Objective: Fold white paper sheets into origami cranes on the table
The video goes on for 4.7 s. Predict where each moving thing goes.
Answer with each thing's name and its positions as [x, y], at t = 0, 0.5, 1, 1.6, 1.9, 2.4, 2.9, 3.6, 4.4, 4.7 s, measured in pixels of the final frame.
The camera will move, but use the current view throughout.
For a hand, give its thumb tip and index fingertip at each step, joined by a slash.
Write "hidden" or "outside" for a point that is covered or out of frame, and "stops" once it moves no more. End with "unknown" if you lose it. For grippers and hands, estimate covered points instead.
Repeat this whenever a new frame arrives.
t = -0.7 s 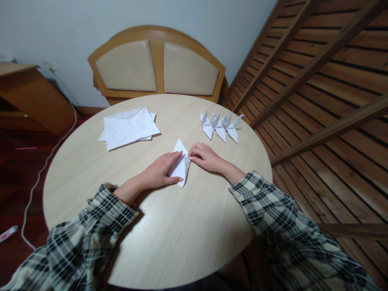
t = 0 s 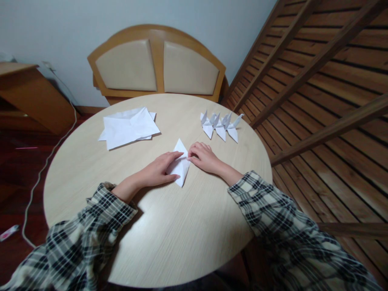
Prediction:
left hand: [179, 177]/[185, 155] [179, 175]/[184, 168] [185, 178]/[183, 167] [183, 184]/[182, 167] [184, 185]/[181, 167] [169, 157]/[167, 157] [166, 154]/[165, 163] [169, 161]/[168, 157] [167, 163]/[171, 165] [168, 164]/[172, 165]
right hand: [188, 157]/[189, 158] [187, 157]/[188, 157] [187, 157]/[188, 157] [185, 164]/[187, 158] stops

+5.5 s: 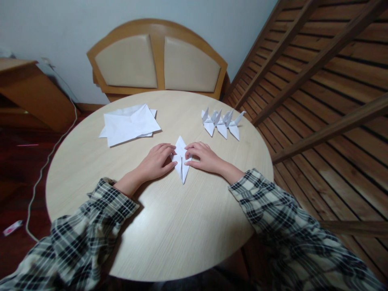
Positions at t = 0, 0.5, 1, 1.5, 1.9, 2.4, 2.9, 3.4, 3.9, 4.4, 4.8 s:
left hand: [177, 163]/[176, 157] [178, 166]/[177, 162] [183, 180]/[176, 163] [174, 159]/[173, 158] [171, 156]/[172, 156] [172, 151]/[177, 152] [172, 158]/[179, 156] stops
right hand: [185, 163]/[186, 160] [186, 163]/[186, 160] [185, 164]/[186, 160] [186, 164]/[187, 159] [186, 163]/[186, 160] [186, 163]/[186, 160] [187, 159]/[186, 159] [188, 153]/[183, 154] [187, 154]/[188, 161] [190, 172]/[190, 160] [191, 171]/[190, 160]

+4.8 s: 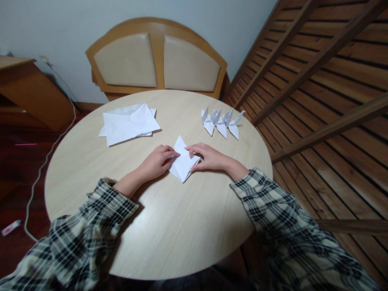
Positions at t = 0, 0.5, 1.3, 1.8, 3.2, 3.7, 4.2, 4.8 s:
left hand: [173, 159]/[180, 156] [172, 159]/[181, 157] [183, 173]/[181, 155] [173, 158]/[173, 159] [174, 144]/[172, 155] [168, 156]/[176, 149] [171, 154]/[175, 151] [173, 155]/[174, 151]
right hand: [191, 171]/[190, 159] [197, 162]/[190, 161] [192, 157]/[187, 157] [188, 153]/[189, 157] [190, 149]/[188, 150] stops

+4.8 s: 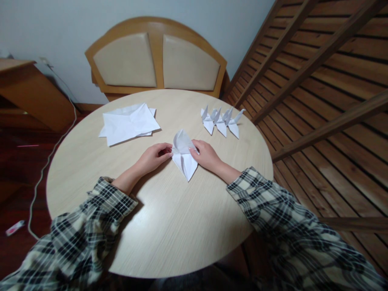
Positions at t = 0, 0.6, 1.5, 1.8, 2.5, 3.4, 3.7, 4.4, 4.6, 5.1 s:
left hand: [172, 154]/[174, 150] [175, 156]/[174, 152] [176, 150]/[173, 154] [176, 149]/[172, 154] [175, 145]/[176, 145] [174, 142]/[169, 151] [174, 143]/[176, 144] [174, 147]/[176, 140] [176, 155]/[179, 146] [178, 160]/[179, 145]
right hand: [190, 149]/[188, 151] [189, 149]/[187, 150] [188, 150]/[185, 148] [187, 150]/[185, 149] [185, 155]/[186, 155] [184, 155]/[181, 152] [185, 155]/[182, 154] [189, 152]/[185, 148] stops

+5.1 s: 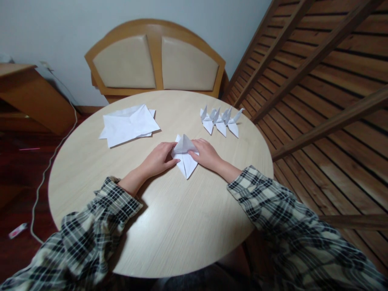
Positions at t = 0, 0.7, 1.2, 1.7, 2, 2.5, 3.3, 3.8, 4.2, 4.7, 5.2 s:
left hand: [179, 160]/[179, 146] [185, 173]/[182, 138] [174, 150]/[178, 142] stops

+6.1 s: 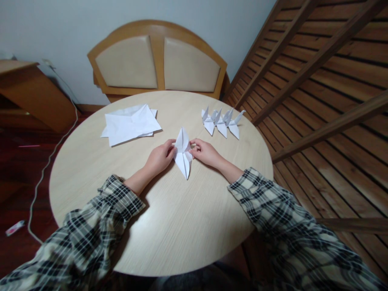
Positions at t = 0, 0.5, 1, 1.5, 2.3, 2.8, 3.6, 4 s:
partly folded white origami paper: [183, 153] [183, 154] [183, 155] [183, 154] [185, 156] [188, 161] [190, 163] [191, 163]
left hand: [175, 149]/[178, 142] [175, 149]/[177, 142] [175, 150]/[178, 143] [175, 150]/[178, 142] [176, 151]/[180, 146] [179, 154]/[183, 152] [180, 156]/[184, 158] [181, 157]/[186, 156]
right hand: [189, 152]/[187, 146] [189, 152]/[188, 148] [189, 152]/[189, 149] [186, 151]/[191, 151] [186, 146]/[187, 148] [187, 144]/[188, 148] stops

